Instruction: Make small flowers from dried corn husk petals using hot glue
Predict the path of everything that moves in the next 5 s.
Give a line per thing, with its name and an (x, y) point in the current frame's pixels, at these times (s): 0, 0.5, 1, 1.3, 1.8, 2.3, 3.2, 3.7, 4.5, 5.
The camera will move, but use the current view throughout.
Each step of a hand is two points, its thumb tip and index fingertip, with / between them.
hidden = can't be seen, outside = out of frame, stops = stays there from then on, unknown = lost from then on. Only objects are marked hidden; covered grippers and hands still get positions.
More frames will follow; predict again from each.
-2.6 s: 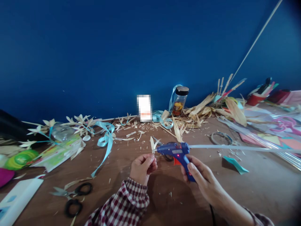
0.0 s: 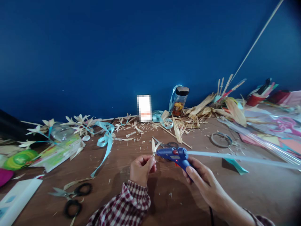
blue hot glue gun: (179, 157) (179, 154) (180, 155) (180, 154) (195, 150) (225, 150) (223, 154) stops
small corn husk flower: (154, 148) (155, 149) (155, 149) (156, 149) (153, 148) (152, 146) (161, 152) (161, 155) (134, 146) (128, 145)
left hand: (155, 157)/(154, 160) (156, 157)/(154, 160) (157, 157)/(155, 161) (156, 157)/(155, 161) (155, 156)/(153, 157) (158, 158)/(154, 156) (161, 162)/(159, 161) (162, 164)/(158, 158) (135, 154)/(135, 155) (130, 152)/(131, 153)
right hand: (186, 166)/(181, 161) (187, 165)/(181, 161) (188, 165)/(182, 158) (188, 166)/(182, 159) (204, 162)/(199, 156) (233, 161)/(234, 154) (198, 161)/(195, 149) (165, 149)/(164, 154) (141, 128)/(141, 130) (137, 129)/(138, 127)

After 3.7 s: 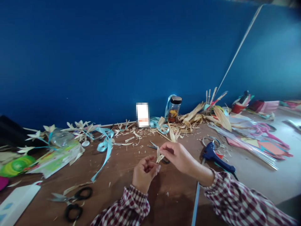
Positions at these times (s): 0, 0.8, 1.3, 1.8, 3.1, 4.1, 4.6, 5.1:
small corn husk flower: (159, 156) (134, 150) (128, 148) (132, 149) (140, 153) stops
corn husk petal: hidden hidden (137, 133) (139, 145) (145, 152) stops
left hand: (160, 165)/(156, 160) (135, 156)/(135, 157) (130, 154)/(131, 156) (133, 156)/(134, 158) (142, 159)/(142, 162) stops
right hand: (162, 150)/(161, 155) (140, 133)/(140, 135) (136, 135)/(137, 133) (141, 140)/(140, 142) (143, 153)/(146, 154) (142, 154)/(146, 155) (143, 153)/(146, 155) (141, 156)/(146, 153)

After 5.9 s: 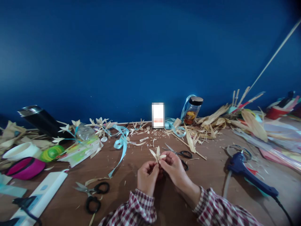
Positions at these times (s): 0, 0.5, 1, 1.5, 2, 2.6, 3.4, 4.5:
corn husk petal: (163, 156) (163, 158) (160, 157) (161, 158) (159, 158) (159, 160) (156, 159) (157, 157)
right hand: (159, 160)/(163, 157) (159, 161)/(163, 156) (160, 160)/(161, 156) (160, 162)/(160, 160) (160, 163)/(159, 162) (160, 163)/(159, 164) (158, 160)/(157, 164) (160, 160)/(159, 162)

